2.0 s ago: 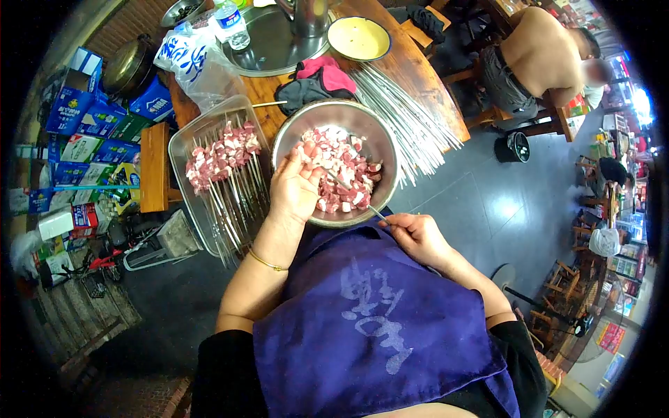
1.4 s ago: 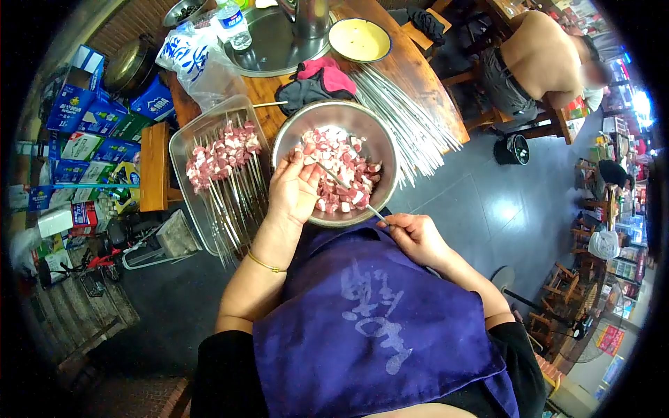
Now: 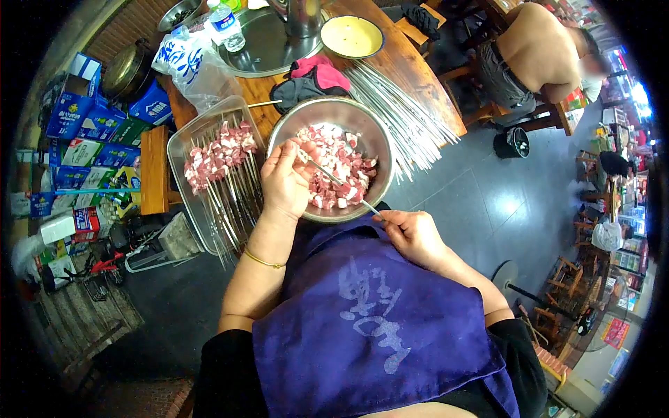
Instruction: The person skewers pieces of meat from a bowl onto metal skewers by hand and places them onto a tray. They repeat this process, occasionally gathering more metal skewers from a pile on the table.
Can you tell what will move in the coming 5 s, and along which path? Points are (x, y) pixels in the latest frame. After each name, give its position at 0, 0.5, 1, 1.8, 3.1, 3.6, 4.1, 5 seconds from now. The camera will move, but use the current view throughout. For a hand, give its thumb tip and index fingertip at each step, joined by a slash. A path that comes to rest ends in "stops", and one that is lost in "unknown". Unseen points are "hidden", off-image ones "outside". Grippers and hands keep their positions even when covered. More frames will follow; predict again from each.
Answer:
metal skewer: (352, 192) (348, 191) (349, 192) (401, 175) (355, 195) (363, 195) (361, 197) (386, 188)
piece of raw meat: hidden hidden hidden hidden (307, 144) (315, 143) (317, 156) hidden
left hand: (288, 143)/(297, 142) (288, 141)/(299, 140) (299, 144)/(309, 141) (282, 154)/(287, 145) (296, 144)/(299, 132) (308, 137)/(307, 124) (316, 147)/(313, 130) (301, 149)/(304, 148)
right hand: (386, 225)/(379, 219) (384, 225)/(374, 218) (381, 224)/(370, 216) (409, 199)/(398, 195) (394, 229)/(381, 223) (398, 230)/(386, 225) (393, 230)/(381, 224) (410, 224)/(400, 217)

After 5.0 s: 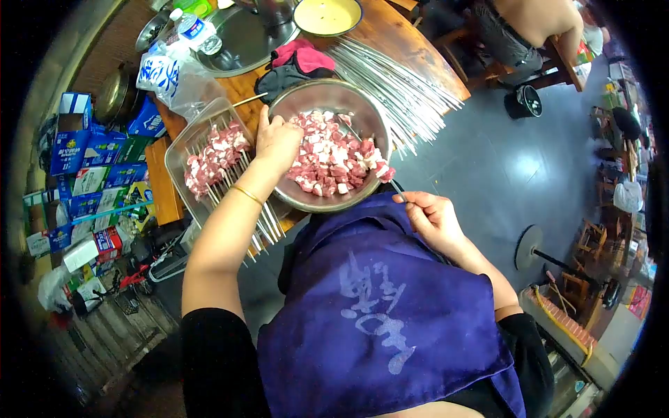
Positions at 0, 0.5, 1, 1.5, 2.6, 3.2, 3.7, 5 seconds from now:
metal skewer: (380, 170) (384, 169) (378, 166) (379, 168) (374, 169) (372, 170) (354, 175) (351, 182)
piece of raw meat: hidden hidden hidden (311, 132) (308, 137) (311, 138) (301, 127) (299, 139)
left hand: (290, 139)/(294, 138) (303, 145)/(308, 138) (305, 151)/(306, 145) (309, 135)/(316, 127) (313, 141)/(309, 138) (309, 138)/(310, 134) (293, 135)/(296, 122) (282, 139)/(296, 128)
right hand: (410, 206)/(399, 200) (410, 208)/(400, 201) (406, 203)/(396, 197) (410, 206)/(399, 200) (406, 206)/(396, 200) (404, 208)/(393, 201) (393, 210)/(381, 204) (392, 217)/(379, 210)

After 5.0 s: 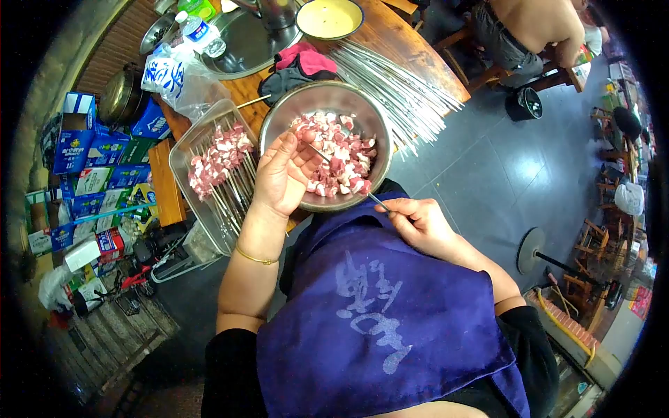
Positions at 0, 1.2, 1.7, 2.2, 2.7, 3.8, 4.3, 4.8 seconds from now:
piece of raw meat: (302, 138) (308, 139) (326, 151) (304, 150) (314, 151) (329, 160) hidden hidden
left hand: (286, 138)/(299, 128) (302, 141)/(308, 133) (312, 152)/(321, 147) (292, 144)/(303, 138) (299, 145)/(308, 142) (321, 152)/(340, 142) (279, 141)/(306, 137) (343, 164)/(347, 151)
right hand: (393, 215)/(381, 207) (389, 214)/(376, 208) (392, 212)/(379, 206) (394, 217)/(382, 211) (396, 220)/(384, 214) (389, 214)/(374, 212) (394, 209)/(383, 194) (387, 211)/(378, 197)

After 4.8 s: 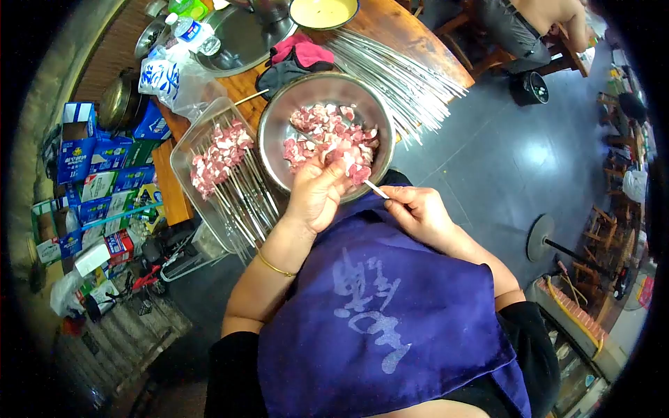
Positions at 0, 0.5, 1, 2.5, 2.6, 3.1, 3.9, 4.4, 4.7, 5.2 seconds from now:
metal skewer: (349, 169) (408, 155) (411, 165) (362, 169) (361, 168) (359, 172) (356, 167) stops
piece of raw meat: hidden hidden hidden (307, 120) (301, 122) (296, 112) (304, 116) (291, 119) (292, 123) (301, 130)
left hand: (342, 158)/(345, 144) (275, 143)/(279, 135) (296, 153)/(297, 156) (279, 122)/(298, 119) (286, 124)/(300, 117) (292, 126)/(295, 109) (300, 123)/(305, 109) (278, 119)/(291, 113) (280, 122)/(289, 118) (289, 130)/(299, 127)
right hand: (390, 204)/(379, 191) (423, 185)/(414, 180) (426, 196)/(421, 186) (403, 208)/(390, 197) (401, 206)/(389, 194) (402, 210)/(389, 199) (397, 206)/(384, 194) stops

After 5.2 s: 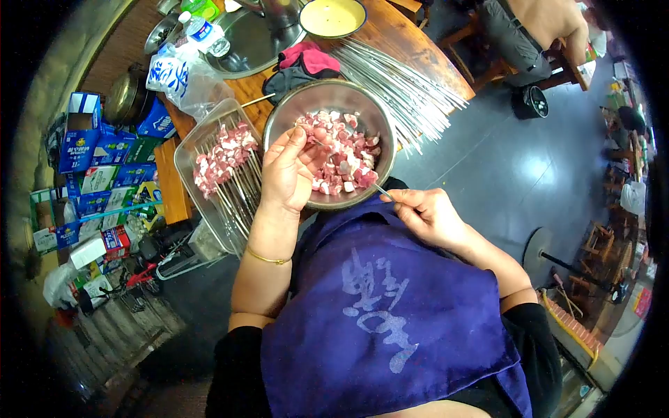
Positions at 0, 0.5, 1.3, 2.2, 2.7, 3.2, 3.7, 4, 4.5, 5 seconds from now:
metal skewer: (358, 171) (365, 165) (370, 155) (223, 198) hidden hidden hidden hidden hidden hidden
metal skewer: hidden hidden hidden hidden hidden hidden hidden (403, 97) (430, 122) (361, 160)
piece of raw meat: (307, 133) (332, 142) hidden hidden hidden hidden hidden hidden hidden hidden
piece of raw meat: hidden hidden hidden hidden hidden hidden hidden hidden (310, 139) (286, 133)
left hand: (296, 132)/(306, 129) (313, 131)/(333, 119) (350, 178)/(334, 154) (211, 276)/(225, 268) (227, 259)/(245, 239) unknown
right hand: (400, 208)/(386, 195) (399, 197)/(383, 190) (401, 173)/(381, 158) (233, 213)/(223, 193) (388, 172)/(385, 164) (401, 108)/(400, 106) (398, 90)/(400, 89) (408, 101)/(407, 99) (435, 132)/(427, 128) (430, 177)/(412, 172)

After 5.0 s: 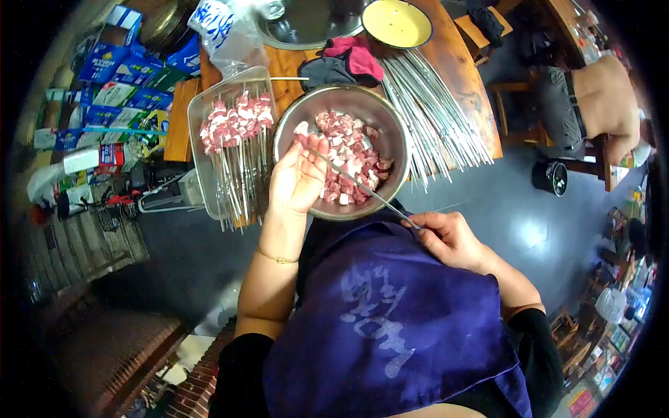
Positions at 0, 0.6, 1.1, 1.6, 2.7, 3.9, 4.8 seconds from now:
metal skewer: (365, 188) (343, 189) (340, 195) (348, 198) (350, 201) (343, 197) (400, 171)
piece of raw meat: (302, 132) (263, 132) (260, 144) (284, 160) (289, 162) (280, 163) (411, 185)
left hand: (295, 140)/(300, 134) (259, 143)/(274, 136) (254, 155)/(267, 144) (281, 162)/(292, 154) (273, 158)/(284, 152) (261, 155)/(276, 150) (334, 125)/(326, 117)
right hand: (423, 231)/(408, 220) (418, 245)/(399, 231) (413, 251)/(395, 236) (413, 251)/(396, 239) (414, 252)/(398, 239) (401, 242)/(386, 231) (431, 221)/(427, 211)

